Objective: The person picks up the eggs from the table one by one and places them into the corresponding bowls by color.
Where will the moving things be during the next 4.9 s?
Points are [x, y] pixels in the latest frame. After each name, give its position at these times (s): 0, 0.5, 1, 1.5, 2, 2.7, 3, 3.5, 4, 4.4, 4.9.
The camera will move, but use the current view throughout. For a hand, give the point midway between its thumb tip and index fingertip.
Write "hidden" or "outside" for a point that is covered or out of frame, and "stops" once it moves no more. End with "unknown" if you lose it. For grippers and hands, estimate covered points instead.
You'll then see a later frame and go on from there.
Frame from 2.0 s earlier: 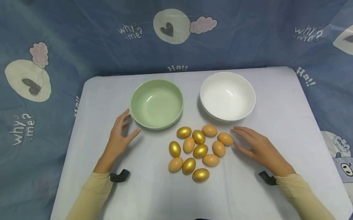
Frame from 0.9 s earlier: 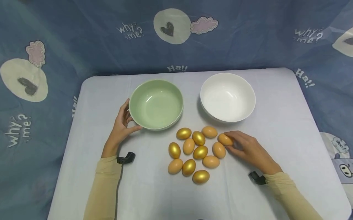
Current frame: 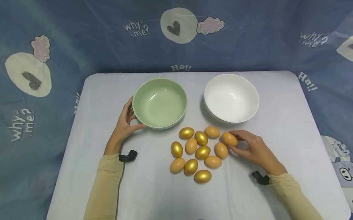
brown egg: [229, 139] [223, 137] [212, 133] [203, 128] [192, 121] [174, 113] [168, 109] [159, 103] [151, 99] [146, 96] [143, 95]
right hand: [224, 142] [217, 139] [207, 136] [198, 130] [188, 124] [171, 114] [164, 110] [156, 104] [149, 99] [143, 96] [142, 96]

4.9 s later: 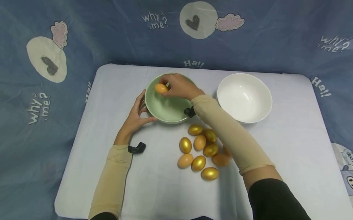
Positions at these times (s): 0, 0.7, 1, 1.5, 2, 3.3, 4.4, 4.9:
brown egg: [161, 89] [162, 91] [162, 92] [162, 93] [168, 101] stops
right hand: [156, 90] [157, 92] [158, 92] [157, 93] [157, 93] [173, 102] [200, 124] [214, 135]

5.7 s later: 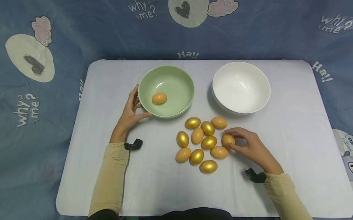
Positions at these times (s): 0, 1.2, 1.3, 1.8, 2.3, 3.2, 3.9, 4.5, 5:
brown egg: [228, 141] [229, 141] [229, 141] [229, 138] [223, 133] [206, 117] [189, 102] [177, 93] [167, 87]
right hand: [220, 139] [221, 141] [221, 141] [220, 138] [216, 134] [199, 119] [182, 104] [169, 95] [159, 88]

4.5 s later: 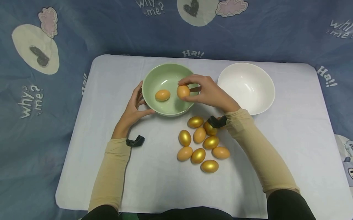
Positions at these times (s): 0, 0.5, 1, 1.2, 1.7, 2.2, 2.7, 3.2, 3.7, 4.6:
brown egg: [183, 92] [173, 86] [165, 83] [163, 83] [162, 82] [160, 83] [158, 86] [160, 89] stops
right hand: [175, 93] [164, 86] [157, 83] [155, 82] [154, 81] [152, 84] [150, 87] [152, 86] [156, 86] [181, 102]

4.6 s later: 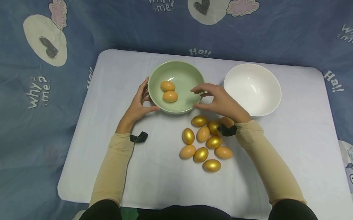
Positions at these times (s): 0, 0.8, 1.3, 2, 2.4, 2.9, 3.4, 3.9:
brown egg: [226, 123] [226, 123] [227, 124] [230, 130] [228, 129] [226, 126] [220, 118] [213, 107]
right hand: [187, 100] [210, 120] [217, 125] [222, 131] [221, 130] [219, 127] [213, 120] [206, 108]

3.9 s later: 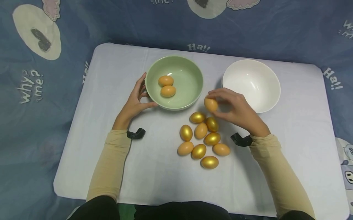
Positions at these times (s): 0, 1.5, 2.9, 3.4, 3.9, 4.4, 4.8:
brown egg: [211, 104] [178, 74] [169, 74] stops
right hand: [205, 105] [170, 76] [161, 76] [162, 73] [164, 73] [167, 79] [172, 91]

